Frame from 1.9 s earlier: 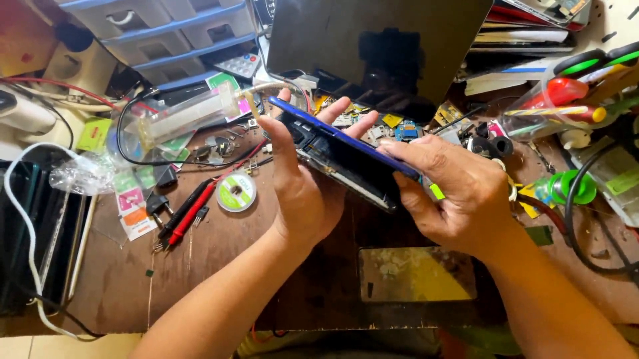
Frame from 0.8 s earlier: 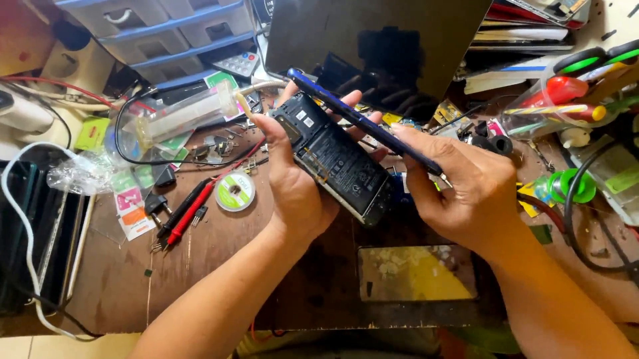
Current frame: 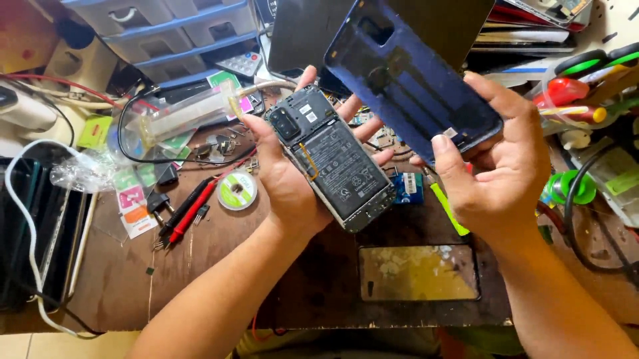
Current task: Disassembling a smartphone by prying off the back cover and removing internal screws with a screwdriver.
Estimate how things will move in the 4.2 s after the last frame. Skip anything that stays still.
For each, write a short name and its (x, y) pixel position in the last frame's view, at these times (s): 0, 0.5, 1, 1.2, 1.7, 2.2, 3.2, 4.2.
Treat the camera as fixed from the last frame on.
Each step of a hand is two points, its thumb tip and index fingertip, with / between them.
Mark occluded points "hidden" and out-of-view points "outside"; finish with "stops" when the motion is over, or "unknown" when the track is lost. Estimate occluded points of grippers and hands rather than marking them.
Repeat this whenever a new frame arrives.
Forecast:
smartphone body with exposed battery: (329, 158) (325, 160) (321, 155) (312, 149) (250, 116) (254, 117) (241, 112) (247, 113)
blue phone back cover: (411, 82) (413, 84) (389, 129) (384, 122) (392, 89) (373, 126) (352, 147) (325, 183)
left hand: (244, 118)/(314, 68) (231, 121)/(320, 63) (221, 116)/(312, 65) (208, 115)/(295, 63) (128, 119)/(191, 48) (135, 115)/(199, 51) (122, 113)/(186, 54) (131, 107)/(193, 54)
right hand: (440, 137)/(472, 83) (442, 124)/(470, 71) (406, 146)/(419, 99) (407, 137)/(426, 96) (433, 113)/(451, 66) (424, 122)/(416, 79) (390, 188)/(395, 113) (348, 226)/(355, 145)

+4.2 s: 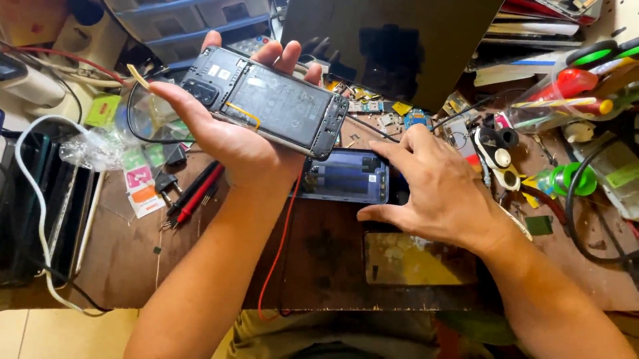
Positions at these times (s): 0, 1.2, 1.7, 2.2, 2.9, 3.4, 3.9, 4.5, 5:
smartphone body with exposed battery: (267, 102) (288, 111) (315, 124) (319, 125) (317, 124) (315, 122) (305, 117) (297, 115) (288, 112)
blue phone back cover: (339, 176) (366, 153) (385, 143) (385, 143) (385, 143) (385, 143) (385, 143) (385, 143) (368, 161)
left hand: (153, 91)/(215, 40) (184, 87)/(248, 43) (233, 92)/(287, 53) (243, 92)/(296, 54) (239, 92)/(293, 54) (237, 92)/(290, 51) (217, 92)/(272, 46) (205, 90)/(261, 44) (191, 101)/(234, 45)
right hand: (361, 218)/(369, 138) (410, 179)/(418, 155) (397, 168)/(414, 155) (403, 169)/(411, 148) (399, 173)/(416, 163) (414, 153)/(424, 153) (381, 163)/(382, 145) (390, 179)/(410, 173) (399, 147)/(396, 142)

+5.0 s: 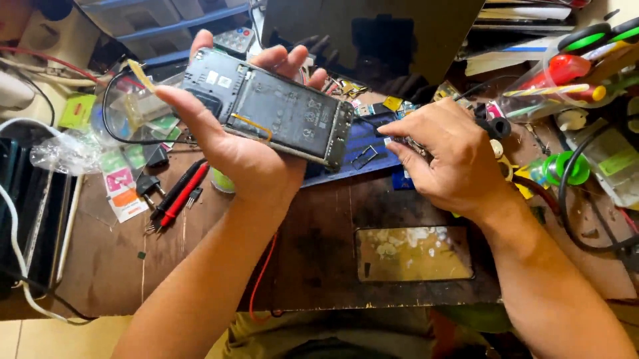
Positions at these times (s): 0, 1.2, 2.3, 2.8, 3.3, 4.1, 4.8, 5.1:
smartphone body with exposed battery: (270, 106) (247, 98) (249, 95) (256, 94) (260, 100) (295, 118) (363, 185) (356, 174)
blue phone back cover: (354, 155) (348, 168) (348, 168) (348, 168) (339, 159) (380, 145) stops
left hand: (163, 97)/(208, 36) (137, 85)/(189, 27) (139, 82)/(191, 25) (145, 70)/(204, 18) (151, 69)/(212, 23) (201, 81)/(270, 29) (308, 107)/(434, 120) (300, 98)/(416, 106)
right hand: (387, 139)/(384, 133) (371, 100)/(364, 101) (347, 96)/(366, 91) (366, 124)/(358, 99) (344, 189)/(349, 123) (394, 137)/(386, 115) (444, 125)/(400, 173) (429, 131)/(405, 117)

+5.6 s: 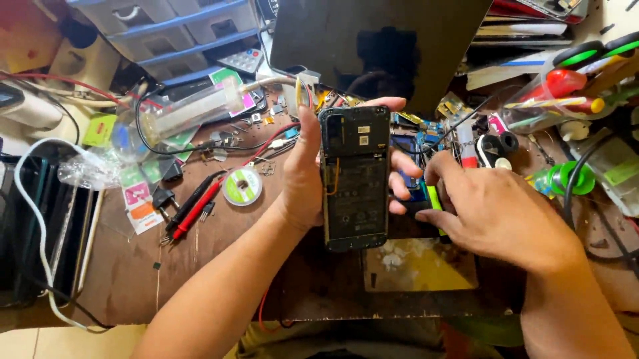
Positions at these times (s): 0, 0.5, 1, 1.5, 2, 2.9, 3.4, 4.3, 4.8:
smartphone body with exposed battery: (355, 177) (345, 167) (352, 157) (351, 162) (352, 161) (343, 150) (340, 152) stops
lime green screwdriver: (434, 197) (463, 197) (520, 145) (450, 140) (449, 139) (433, 140) (431, 147) (428, 144) (431, 135)
left hand: (300, 111)/(404, 105) (281, 105)/(379, 85) (301, 97)/(363, 75) (307, 98)/(376, 85) (310, 100)/(378, 85) (301, 91)/(364, 71) (303, 89)/(367, 73) (304, 90)/(368, 74) (307, 84)/(366, 74)
right hand: (423, 218)/(440, 182) (464, 207)/(466, 177) (528, 159)/(543, 133) (456, 143)/(483, 120) (451, 145)/(489, 119) (422, 146)/(454, 143) (420, 153)/(442, 140) (428, 150)/(437, 139) (422, 150)/(435, 107)

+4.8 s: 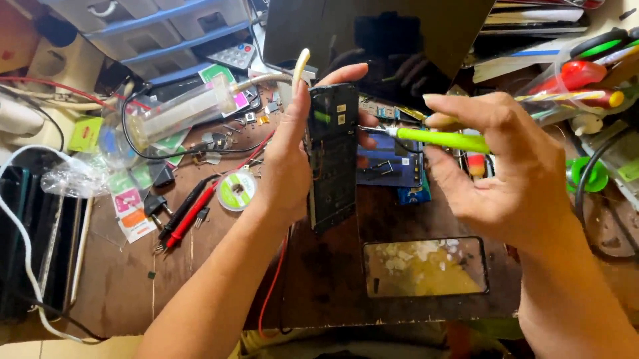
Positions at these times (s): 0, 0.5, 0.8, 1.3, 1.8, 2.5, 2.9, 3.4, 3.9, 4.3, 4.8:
lime green screwdriver: (435, 138) (430, 135) (430, 132) (431, 122) (433, 126) stops
left hand: (299, 84)/(364, 70) (294, 81)/(360, 74) (303, 85)/(361, 75) (298, 84)/(360, 68) (300, 83)/(364, 80) (299, 85)/(361, 81) (305, 83)/(363, 81) (307, 86)/(361, 81) (309, 86)/(362, 82) stops
right hand: (425, 152)/(439, 106) (424, 144)/(437, 107) (424, 137)/(436, 103) (431, 123)/(438, 94) (424, 128)/(439, 98) (421, 137)/(435, 102) (424, 132)/(440, 102) (422, 133)/(438, 104) (418, 139)/(439, 99) (423, 130)/(437, 102) (423, 131)/(437, 102)

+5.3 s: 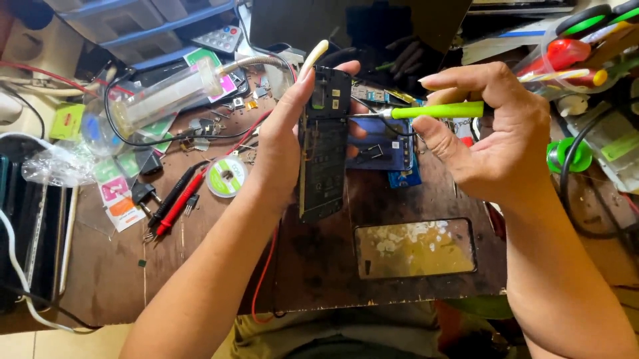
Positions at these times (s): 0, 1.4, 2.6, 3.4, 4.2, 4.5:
lime green screwdriver: (425, 111) (424, 111) (430, 112) (413, 127) (415, 127) (407, 124)
left hand: (306, 73)/(357, 65) (308, 73)/(357, 66) (298, 68)/(358, 68) (306, 74)/(360, 73) (317, 81)/(364, 75) (305, 74)/(354, 70)
right hand: (416, 119)/(434, 81) (415, 116)/(430, 81) (423, 111)/(443, 87) (403, 129)/(418, 118) (425, 125)/(414, 117) (416, 131)/(410, 94)

